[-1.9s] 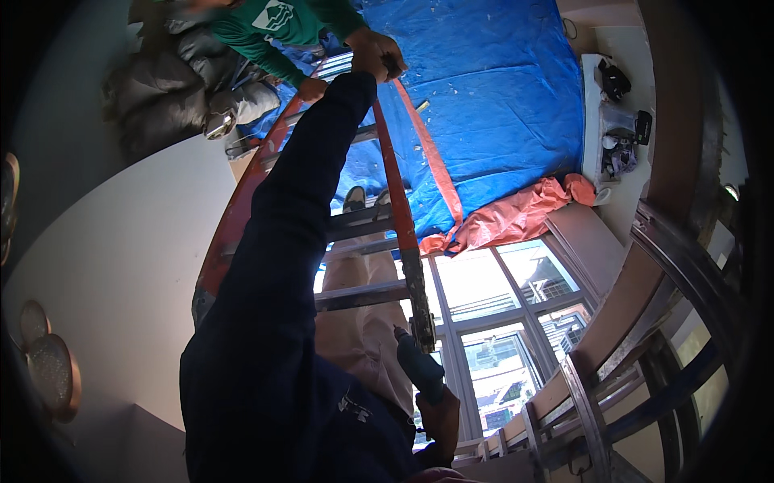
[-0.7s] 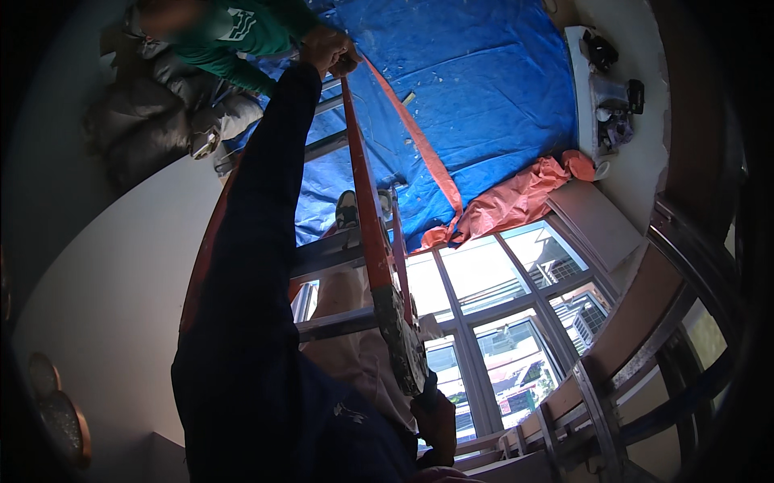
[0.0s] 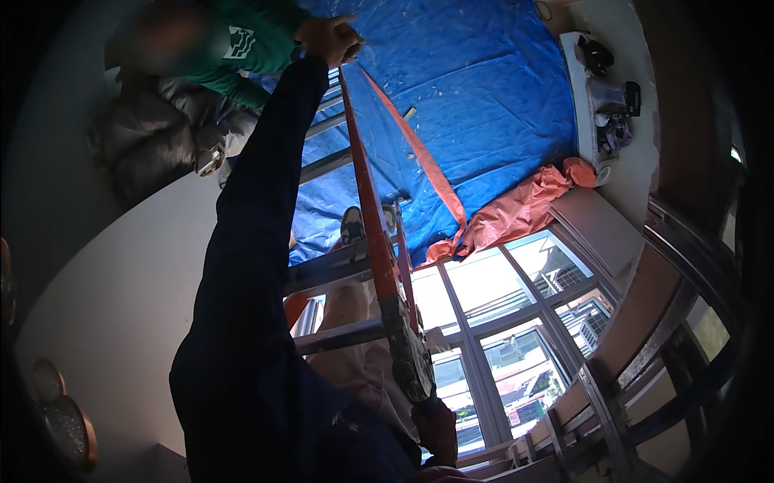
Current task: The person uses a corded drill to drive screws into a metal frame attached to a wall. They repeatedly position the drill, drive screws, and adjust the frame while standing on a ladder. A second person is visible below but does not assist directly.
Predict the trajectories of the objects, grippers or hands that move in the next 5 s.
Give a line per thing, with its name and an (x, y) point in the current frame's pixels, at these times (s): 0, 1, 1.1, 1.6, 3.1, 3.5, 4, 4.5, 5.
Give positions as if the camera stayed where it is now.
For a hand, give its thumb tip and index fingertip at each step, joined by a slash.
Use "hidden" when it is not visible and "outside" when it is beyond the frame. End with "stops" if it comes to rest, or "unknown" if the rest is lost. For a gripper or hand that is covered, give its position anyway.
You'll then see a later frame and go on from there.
teal corded drill: (428, 405) (440, 394) (440, 395) (459, 394) outside outside outside outside hidden
small metal screws: hidden hidden (316, 40) (417, 256) hidden hidden hidden hidden hidden
left hand: (358, 38)/(363, 30) (316, 1)/(342, 20) (307, 33)/(338, 96) (400, 274)/(422, 302) unknown
right hand: (413, 410)/(422, 403) (421, 377)/(433, 364) (423, 377)/(435, 363) (431, 386)/(444, 372) outside outside outside outside unknown

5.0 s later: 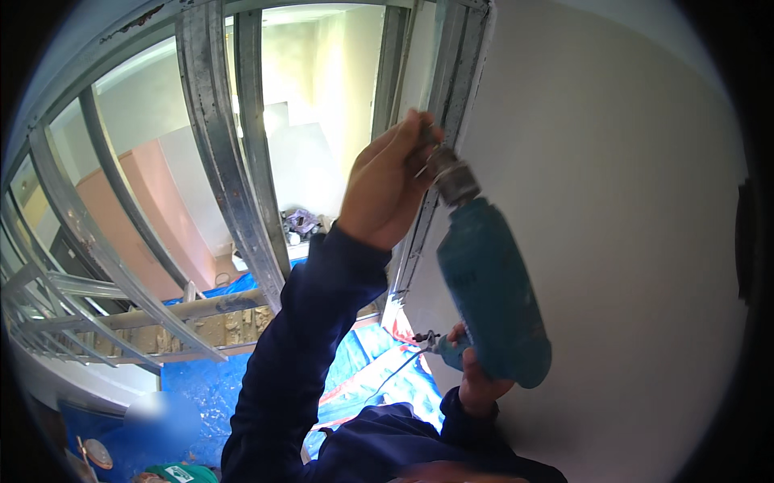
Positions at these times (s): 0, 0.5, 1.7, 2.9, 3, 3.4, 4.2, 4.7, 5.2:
teal corded drill: (490, 287) (559, 155) (558, 125) (585, 88) (585, 85) (585, 77) (583, 77) (578, 80) (587, 82)
small metal screws: (424, 159) (491, 46) hidden hidden hidden hidden hidden hidden hidden
left hand: (404, 116)/(428, 119) (481, 22)/(498, 24) (478, 12)/(499, 14) (466, 43)/(456, 41) (465, 42)/(457, 42) (463, 43)/(454, 40) (460, 45)/(454, 40) (458, 47)/(451, 41) (464, 47)/(458, 40)
right hand: (447, 341)/(481, 315) (530, 214)/(542, 198) (535, 174)/(539, 172) (580, 125)/(574, 140) (584, 120)/(578, 136) (588, 105)/(584, 125) (586, 106)/(582, 128) (581, 110)/(574, 134) (591, 115)/(583, 139)

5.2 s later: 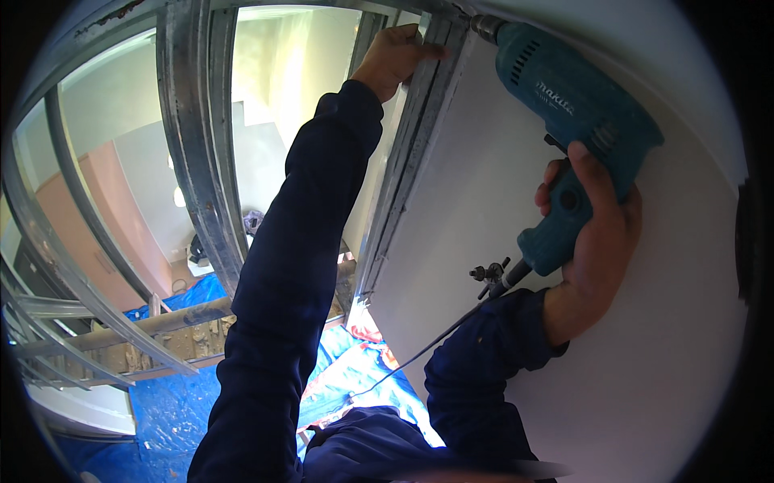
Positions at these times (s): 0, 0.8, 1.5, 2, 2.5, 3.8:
teal corded drill: (577, 111) (573, 113) (578, 114) (575, 115) (575, 118) (593, 174)
right hand: (579, 143)/(565, 159) (574, 144)/(563, 162) (581, 144)/(569, 153) (582, 145)/(569, 162) (579, 148)/(567, 166) (586, 227)/(578, 210)

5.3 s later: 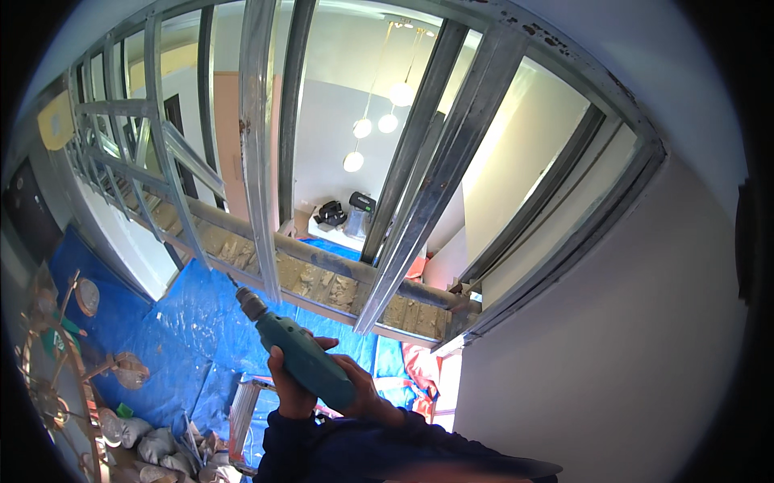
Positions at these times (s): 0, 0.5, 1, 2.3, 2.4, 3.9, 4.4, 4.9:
teal corded drill: (302, 359) (327, 342) (236, 141) (217, 93) (216, 93) (176, 89) stops
left hand: (267, 347)/(310, 333) (273, 346)/(350, 305) (196, 79)/(258, 85) (204, 27)/(252, 43) (203, 26)/(248, 40) (177, 50)/(200, 22) (182, 54)/(196, 22) (180, 54)/(194, 22)
right hand: (320, 394)/(326, 355) (334, 378)/(341, 337) (252, 221)/(269, 169) (220, 155)/(242, 121) (215, 155)/(238, 123) (153, 161)/(206, 104) (154, 160)/(208, 89) (153, 159)/(206, 90)

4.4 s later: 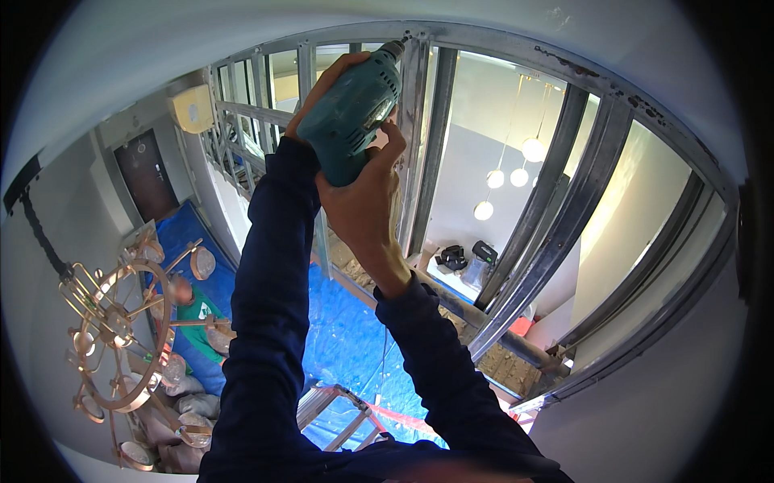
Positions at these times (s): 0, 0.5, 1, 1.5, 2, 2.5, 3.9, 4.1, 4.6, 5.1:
teal corded drill: (351, 114) (348, 113) (352, 118) (337, 105) (335, 107) (336, 113) (335, 107) (332, 106) (336, 139) (355, 271)
left hand: (357, 84)/(367, 58) (354, 83)/(363, 58) (354, 72)/(370, 67) (355, 81)/(365, 51) (347, 81)/(362, 61) (351, 61)/(372, 80) (351, 90)/(366, 52) (352, 89)/(365, 52) (354, 86)/(368, 108) (338, 228)/(356, 230)
right hand: (325, 168)/(384, 121) (325, 167)/(382, 121) (329, 172)/(385, 126) (300, 151)/(367, 114) (303, 160)/(366, 120) (309, 168)/(369, 124) (302, 156)/(361, 120) (300, 156)/(359, 120) (311, 197)/(368, 152) (342, 318)/(360, 283)

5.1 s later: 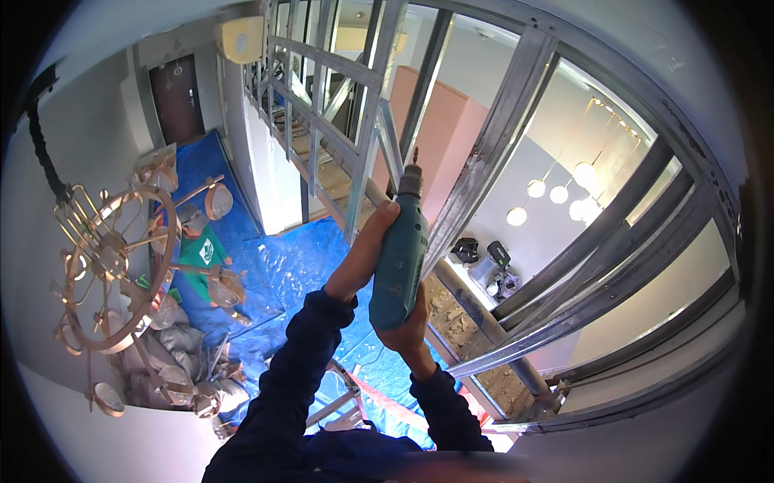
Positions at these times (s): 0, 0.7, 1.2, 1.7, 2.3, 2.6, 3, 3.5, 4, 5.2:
teal corded drill: (399, 260) (318, 269) (255, 252) (255, 216) (291, 99) (310, 51) (320, 39) (321, 39) (320, 40) (335, 43)
left hand: (396, 207)/(412, 214) (343, 311)/(328, 263) (282, 275)/(271, 224) (275, 238)/(275, 188) (294, 129)/(296, 105) (311, 70)/(321, 57) (318, 62)/(327, 48) (318, 62)/(328, 50) (318, 61)/(327, 44) (329, 68)/(338, 50)
right hand: (370, 306)/(400, 272) (380, 310)/(411, 251) unknown

